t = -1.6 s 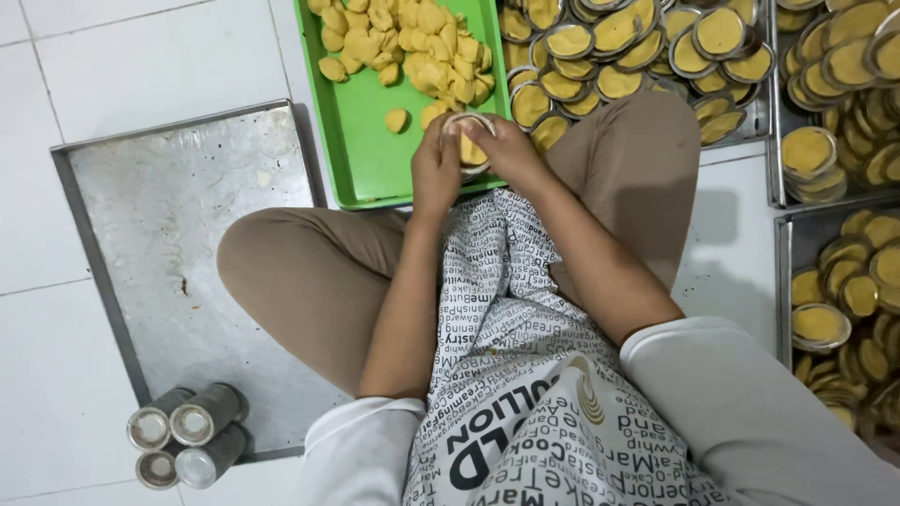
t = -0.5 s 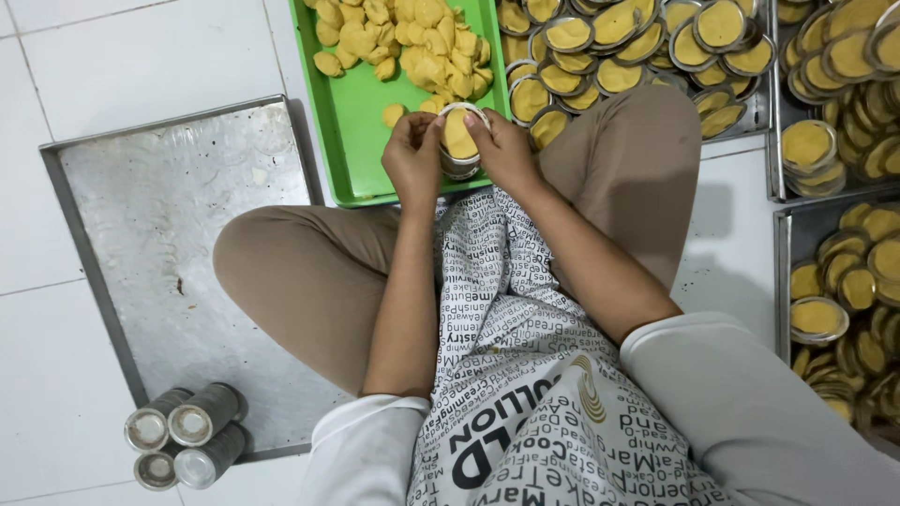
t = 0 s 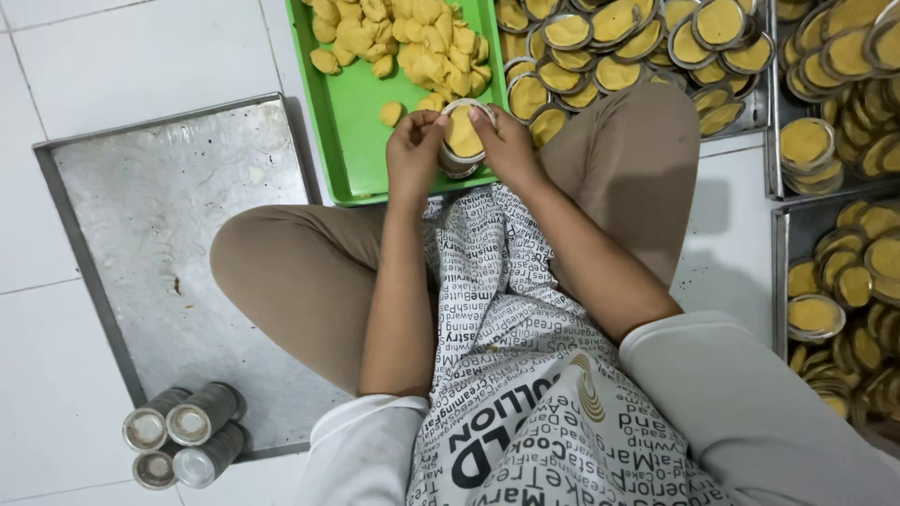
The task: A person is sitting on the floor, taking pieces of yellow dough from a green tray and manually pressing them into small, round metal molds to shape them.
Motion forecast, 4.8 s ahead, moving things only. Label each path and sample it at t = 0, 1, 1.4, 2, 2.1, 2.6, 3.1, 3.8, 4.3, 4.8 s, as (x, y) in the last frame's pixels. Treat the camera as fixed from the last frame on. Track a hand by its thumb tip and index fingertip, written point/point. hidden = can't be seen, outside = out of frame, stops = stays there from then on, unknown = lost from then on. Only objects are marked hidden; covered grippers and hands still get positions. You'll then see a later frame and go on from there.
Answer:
round metal mold with dough: (465, 129) outside stops
round metal mold: hidden (393, 114) (393, 110) (405, 106) (406, 107) (421, 113) (384, 109) (394, 105) (435, 113) (453, 122)
yellow dough clump: hidden (454, 51) (455, 61) (500, 65) (500, 71) (512, 72) (464, 10) (474, 54) (475, 45) (475, 45)
left hand: (447, 119)/(442, 116) (385, 111)/(365, 102) (388, 113)/(383, 104) (389, 105)/(404, 98) (388, 105)/(404, 100) (405, 109)/(422, 112) (370, 112)/(388, 115) (376, 109)/(393, 103) (436, 104)/(428, 88) (444, 106)/(442, 99)
right hand: (471, 111)/(470, 129) (449, 71)/(462, 22) (453, 83)/(461, 62) (529, 57)/(499, 43) (522, 61)/(501, 52) (535, 72)/(517, 48) (471, 48)/outside (489, 52)/(489, 42) (441, 119)/(474, 100) (468, 101)/(455, 111)

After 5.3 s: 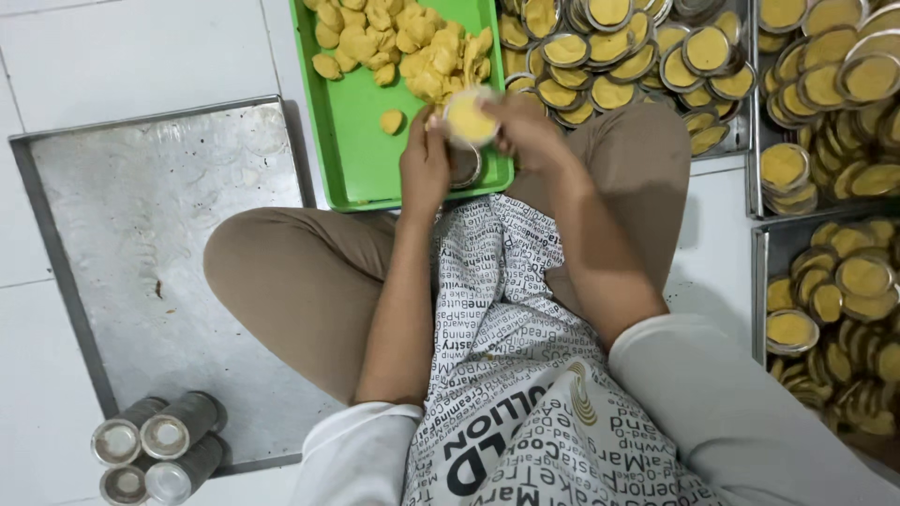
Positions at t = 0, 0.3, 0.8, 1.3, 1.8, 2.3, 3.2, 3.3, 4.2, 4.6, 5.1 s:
round metal mold: (472, 117) (564, 15) (564, 15) (564, 15) (564, 15) (564, 15) (564, 15) (564, 15) hidden hidden hidden
round metal mold: (463, 164) (463, 164) (452, 155) (438, 142) (420, 118) (453, 134) (469, 142) (465, 146) (563, 32) stops
round metal mold: hidden hidden hidden hidden (454, 158) hidden hidden hidden (454, 151) (448, 124) (460, 130)
yellow dough piece: hidden hidden (495, 95) (472, 142) (463, 116) (455, 135) (471, 149) (469, 150) hidden hidden hidden
yellow dough piece: hidden hidden hidden hidden hidden hidden hidden hidden (485, 101) (449, 131) (462, 131)
left hand: (432, 123)/(432, 105) (430, 143)/(432, 127) (430, 145)/(422, 146) (423, 135)/(415, 142) (403, 118)/(400, 122) (445, 117)/(443, 110) (460, 124)/(467, 111) (461, 130)/(467, 119) (431, 142)/(423, 148) (443, 121)/(440, 120) (457, 124)/(450, 107)
right hand: (483, 107)/(483, 108) (504, 70)/(505, 68) (485, 103)/(495, 98) (480, 158)/(470, 90) (469, 119)/(459, 96) (441, 117)/(448, 125) (464, 115)/(465, 131) (468, 109)/(458, 137) (491, 103)/(494, 87) (459, 125)/(472, 108) (477, 107)/(458, 118)

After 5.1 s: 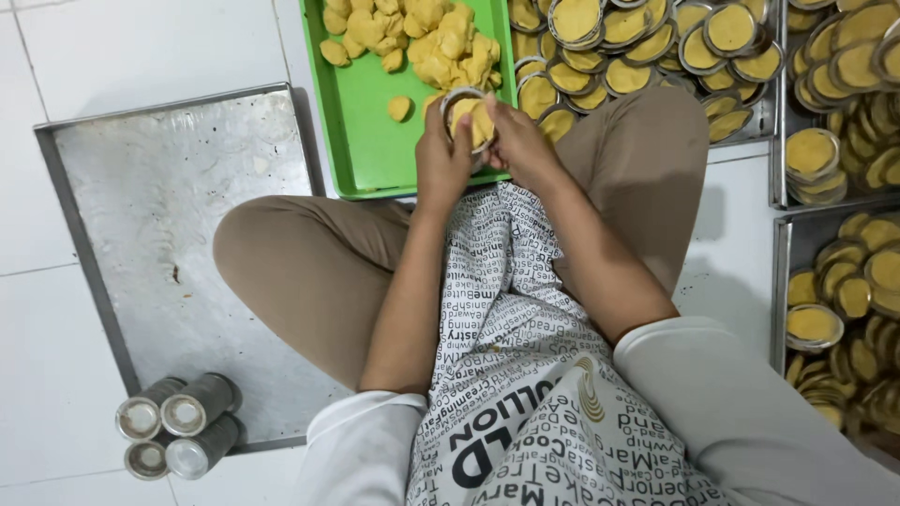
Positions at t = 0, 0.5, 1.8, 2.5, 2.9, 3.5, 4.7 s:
round metal mold: (468, 121) (485, 131) (573, 17) stops
round metal mold: hidden hidden (462, 149) (462, 149) (463, 149) (454, 115) (464, 116)
yellow dough piece: (471, 122) (485, 134) hidden hidden hidden hidden hidden
ragged yellow dough scrap: hidden hidden hidden (372, 115) (380, 144) stops
yellow dough piece: hidden hidden (477, 101) (526, 87) (500, 125) (462, 118) (466, 116)
left hand: (465, 115)/(459, 98) (485, 127)/(477, 104) (466, 116)/(432, 85) (378, 104)/(374, 100) (442, 142)/(446, 128) (457, 108)/(444, 109) (456, 108)/(462, 95)
right hand: (487, 98)/(468, 108) (486, 96)/(480, 118) (466, 114)/(479, 72) (555, 44)/(531, 66) (501, 74)/(494, 115) (457, 121)/(448, 101) (475, 116)/(468, 110)

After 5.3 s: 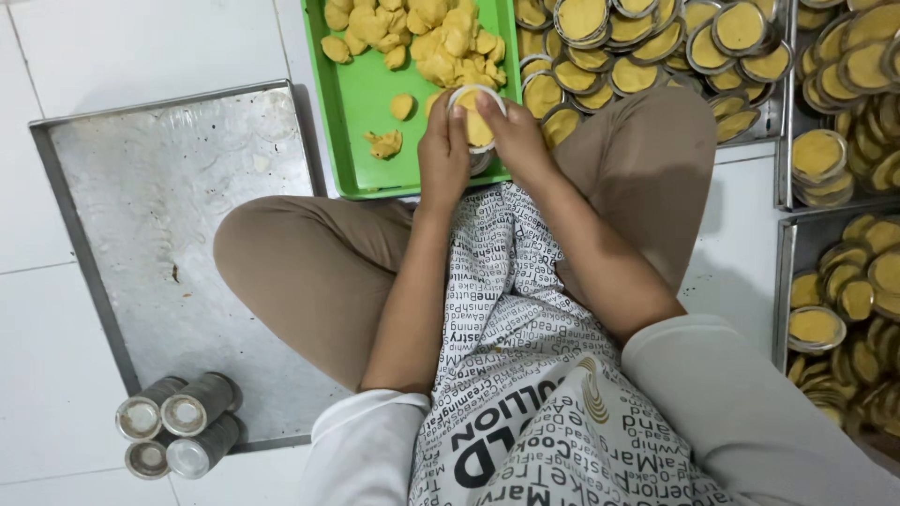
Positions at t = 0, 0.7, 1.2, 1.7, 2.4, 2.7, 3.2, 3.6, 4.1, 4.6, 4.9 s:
round metal mold: (475, 118) (574, 5) (574, 5) (574, 5) (574, 5) (574, 5) (574, 5) (574, 5) (574, 5) hidden hidden
round metal mold: hidden (465, 147) (468, 145) (467, 151) (462, 129) (460, 109) (448, 117) (465, 114) (489, 123) (599, 20) (599, 20)
yellow dough piece: hidden hidden hidden hidden (506, 66) (468, 110) (446, 117) (466, 114) (489, 125) hidden hidden
yellow dough piece: hidden hidden hidden hidden hidden hidden hidden (492, 153) (530, 147) (532, 78) (491, 119)
left hand: (457, 109)/(462, 90) (444, 141)/(451, 125) (442, 147)/(447, 135) (444, 143)/(440, 137) (442, 126)/(441, 131) (436, 107)/(434, 114) (451, 107)/(446, 105) (458, 106)/(458, 95) (462, 114)/(478, 97) (436, 144)/(445, 139) (436, 143)/(441, 134)
right hand: (477, 93)/(463, 105) (537, 53)/(532, 44) (497, 76)/(493, 117) (443, 112)/(414, 92) (509, 52)/(511, 55) (472, 125)/(466, 94) (467, 117)/(461, 104) (482, 89)/(465, 102) (495, 110)/(496, 123) (519, 89)/(536, 66) (487, 122)/(488, 118)

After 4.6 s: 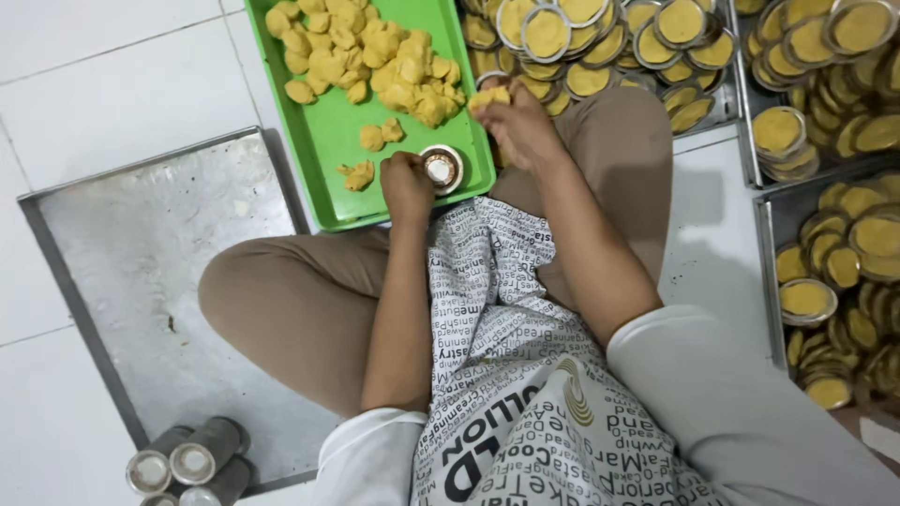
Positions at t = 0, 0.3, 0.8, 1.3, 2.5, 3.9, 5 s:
round metal mold: (439, 169) (436, 170) (436, 167) (419, 153) (519, 39) (545, 35) hidden
round metal mold: hidden hidden hidden hidden (434, 168) (436, 148) (520, 35)
yellow dough piece: (488, 98) (455, 140) (450, 144) (426, 151) hidden hidden hidden
yellow dough piece: hidden hidden hidden (461, 167) (510, 82) (438, 147) hidden
left hand: (410, 170)/(419, 164) (410, 169)/(414, 160) (415, 164)/(411, 160) (424, 144)/(419, 138) (412, 163)/(417, 146) (418, 134)/(434, 132) (408, 131)/(406, 118)
right hand: (477, 110)/(490, 87) (452, 144)/(453, 140) (450, 155)/(453, 140) (439, 140)/(441, 148) (516, 51)/(510, 49) (438, 142)/(434, 154) (515, 48)/(514, 45)

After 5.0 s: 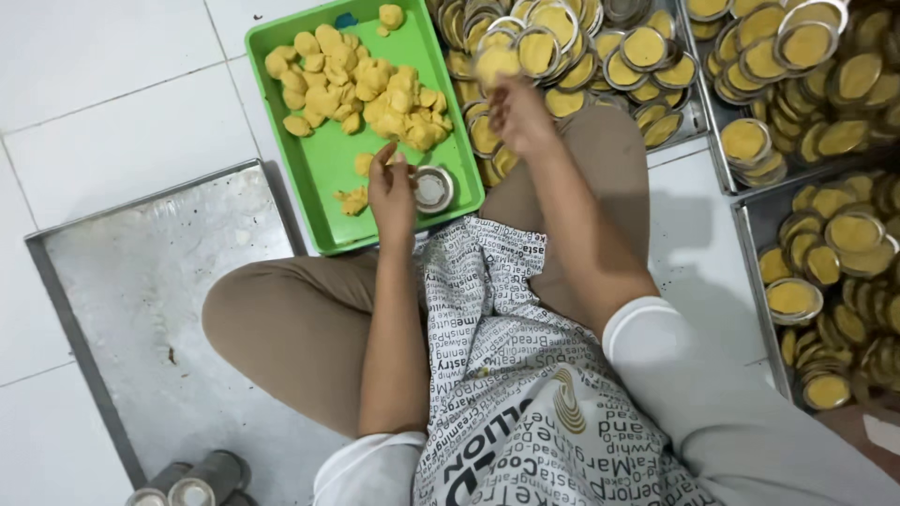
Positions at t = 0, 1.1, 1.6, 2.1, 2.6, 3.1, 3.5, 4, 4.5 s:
round metal mold: (498, 65) (533, 46) (533, 46) (533, 46) (533, 46) (533, 46) hidden hidden hidden
round metal mold: (430, 188) (428, 190) (421, 179) (423, 168) (436, 175) (456, 150) (504, 53) (504, 53) hidden
round metal mold: hidden hidden hidden hidden hidden hidden (426, 188) (419, 169) (435, 166)
yellow dough piece: hidden (442, 131) (451, 149) (425, 170) (439, 176) (456, 151) hidden hidden hidden
yellow dough piece: hidden hidden hidden hidden hidden hidden (471, 132) (420, 173) (435, 166)
left hand: (398, 157)/(395, 144) (404, 187)/(400, 186) (404, 175)/(398, 179) (415, 151)/(411, 147) (417, 160)/(423, 148) (426, 160)/(433, 163) (404, 186)/(402, 178) (414, 160)/(406, 163) (427, 162)/(428, 152)
right hand: (494, 77)/(493, 74) (434, 123)/(445, 109) (450, 145)/(449, 135) (419, 162)/(424, 165) (432, 153)/(430, 160) (461, 131)/(470, 143) (469, 126)/(467, 119) (426, 173)/(437, 146) (450, 135)/(436, 171)

